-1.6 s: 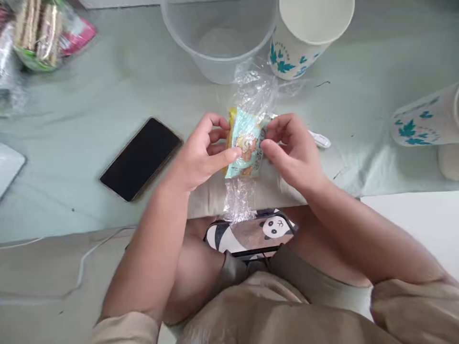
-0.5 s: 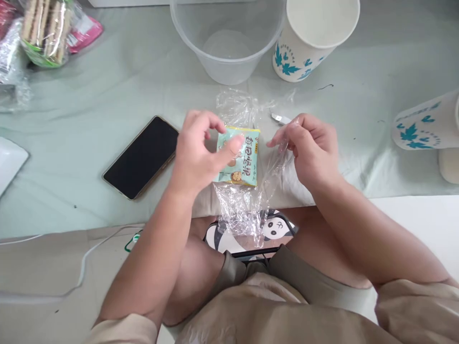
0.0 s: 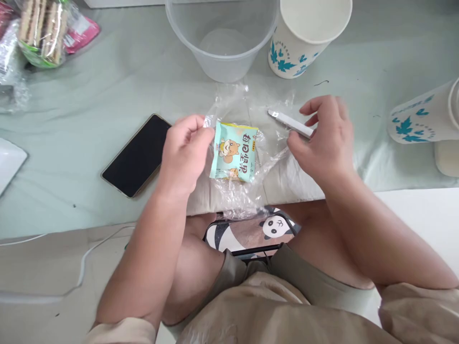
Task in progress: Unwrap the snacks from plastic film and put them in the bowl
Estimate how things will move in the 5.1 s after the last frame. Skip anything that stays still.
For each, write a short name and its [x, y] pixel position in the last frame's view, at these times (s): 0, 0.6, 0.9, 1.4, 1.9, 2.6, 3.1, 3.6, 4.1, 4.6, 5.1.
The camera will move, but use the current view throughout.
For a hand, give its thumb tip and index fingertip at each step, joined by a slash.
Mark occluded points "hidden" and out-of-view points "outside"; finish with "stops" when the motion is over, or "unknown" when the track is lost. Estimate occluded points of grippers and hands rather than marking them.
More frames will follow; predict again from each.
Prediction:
teal and yellow snack packets: [235, 152] [252, 143] [263, 144] [320, 105] [278, 73] [221, 31] stops
clear plastic film: [247, 156] [227, 137] [224, 134] [201, 138] [209, 147] [193, 148] [221, 133] [223, 133] [235, 150] [259, 166] [266, 191]
left hand: [211, 130]/[204, 144] [196, 127]/[187, 139] [184, 124]/[177, 149] [136, 128]/[138, 141] [147, 130]/[148, 145] [108, 111]/[115, 131] [177, 110]/[159, 109] [194, 125]/[164, 106] [193, 160]/[191, 132] [218, 155]/[202, 130] [222, 201]/[200, 163]
right hand: [292, 130]/[294, 124] [228, 162]/[245, 123] [253, 152]/[256, 108] [332, 109]/[322, 94] unknown

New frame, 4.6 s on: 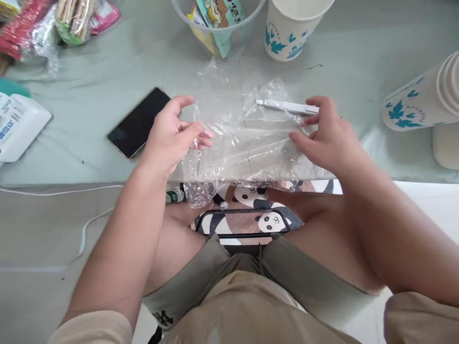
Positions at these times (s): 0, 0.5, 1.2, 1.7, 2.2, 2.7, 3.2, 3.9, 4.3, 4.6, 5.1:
clear plastic film: [244, 141] [247, 164] [241, 146] [238, 152] [235, 165] [213, 137] [224, 120] [219, 145] [221, 139] [229, 133] [223, 143]
left hand: [204, 124]/[192, 102] [202, 164]/[188, 131] [174, 109]/[166, 111] [190, 141]/[195, 132] [175, 113]/[179, 127] [173, 96]/[192, 102] [211, 131]/[217, 123] [200, 116]/[207, 124] [207, 138]/[198, 106] [213, 137]/[213, 115] [199, 126]/[198, 130]
right hand: [294, 137]/[298, 110] [296, 128]/[294, 100] [317, 135]/[311, 131] [293, 151]/[290, 148] [296, 159]/[301, 154] [226, 144]/[232, 147] [235, 123]/[229, 117] [248, 146]/[244, 157] [235, 139]/[246, 100] [241, 130]/[256, 94] [246, 130]/[242, 133]

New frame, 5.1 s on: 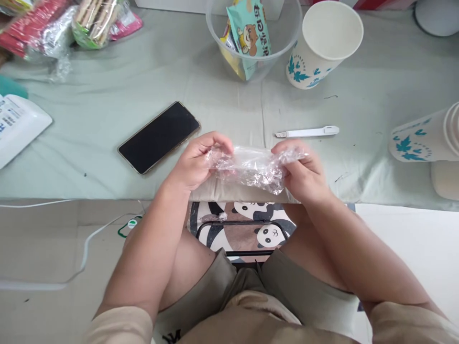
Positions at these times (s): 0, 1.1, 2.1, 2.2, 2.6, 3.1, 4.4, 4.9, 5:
clear plastic film: [252, 166] [256, 158] hidden hidden hidden hidden [326, 52] stops
green-edged cracker packs: [95, 22] [95, 22] [95, 22] [95, 22] [95, 22] [102, 34] [267, 140] [242, 143] [236, 135]
clear plastic film: [95, 22] [95, 22] [95, 22] [95, 22] [95, 22] [101, 34] [272, 137] [245, 144] [239, 137]
left hand: [232, 150]/[228, 151] [247, 169]/[258, 163] [237, 162]/[239, 160] [223, 154]/[227, 153] [7, 104]/[58, 79] [26, 124]/[61, 93] [264, 138]/[252, 119] [248, 140]/[240, 124] [235, 133]/[222, 114]
right hand: [277, 155]/[270, 156] [261, 164]/[270, 144] [317, 56]/[315, 57] [316, 57]/[315, 60] [190, 51]/[175, 34] [103, 46]/[84, 46] [277, 149]/[278, 133] [287, 148]/[278, 128] [296, 142]/[293, 124]

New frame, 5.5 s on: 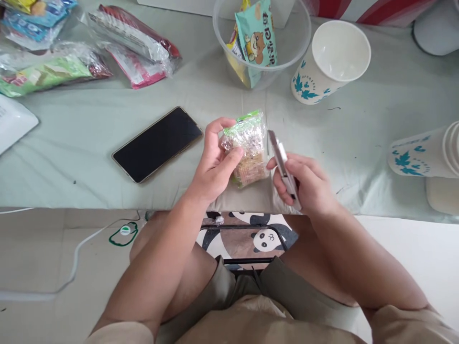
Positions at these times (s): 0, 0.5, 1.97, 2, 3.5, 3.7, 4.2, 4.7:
green-edged cracker packs: [245, 149] [233, 137] [240, 145] [240, 145] [262, 179] [263, 174] [264, 178] [252, 155]
clear plastic film: [245, 149] [238, 141] [244, 164] [245, 164] [262, 179] [264, 174] [264, 180] [272, 162]
white utility knife: [284, 169] [265, 176] [319, 148] stops
left hand: [243, 148]/[231, 124] [228, 132]/[211, 115] [234, 123]/[216, 111] [235, 124]/[219, 112] [271, 176]/[272, 146] [270, 175]/[274, 139] [270, 186]/[280, 146] [255, 142]/[256, 130]
right hand: [281, 153]/[272, 166] [257, 173]/[260, 191] [270, 202]/[262, 209] [271, 203]/[263, 210] [316, 125]/[314, 133] [288, 153]/[296, 136] [307, 140]/[294, 146] [342, 136]/[329, 139]

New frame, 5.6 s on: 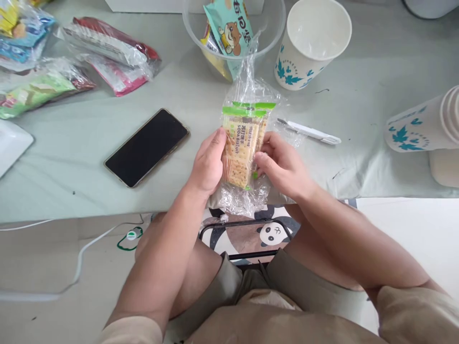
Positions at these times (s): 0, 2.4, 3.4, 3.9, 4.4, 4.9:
green-edged cracker packs: [243, 145] [263, 151] [289, 132] outside outside [224, 22]
clear plastic film: [246, 143] [224, 153] [212, 165] [243, 158] [247, 156] [233, 156]
left hand: [223, 124]/[243, 138] [177, 148]/[200, 154] [80, 115]/[137, 162] [123, 107]/[158, 154] [136, 106]/[162, 153] [81, 96]/[150, 157]
right hand: [248, 155]/[249, 147] [279, 131]/[272, 147] [316, 114]/[311, 131] outside outside [282, 41]/[266, 7]

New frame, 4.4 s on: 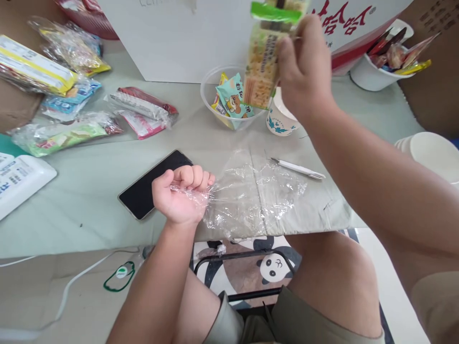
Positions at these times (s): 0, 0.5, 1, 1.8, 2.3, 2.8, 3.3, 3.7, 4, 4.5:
green-edged cracker packs: [267, 55] [232, 95] stops
clear plastic film: [251, 194] [240, 196] [242, 216] [265, 204] [257, 186] [236, 174] [234, 171] [236, 175] [240, 171] [234, 195]
left hand: [172, 162]/[181, 191] [139, 159]/[171, 194] [195, 190]/[186, 203] [225, 177]/[221, 165] [201, 164]/[211, 162] [164, 140]/[186, 169] [193, 166]/[195, 172] [183, 164]/[189, 169] [202, 177]/[180, 141] [203, 185]/[201, 147]
right hand: [281, 42]/[294, 46] [273, 111]/[262, 95] [246, 187]/[247, 162] [301, 158]/[306, 163] [316, 153]/[320, 159] [302, 159]/[307, 145] [291, 161]/[286, 157] [285, 172]/[287, 169] [296, 169]/[305, 175] [308, 165]/[312, 157]

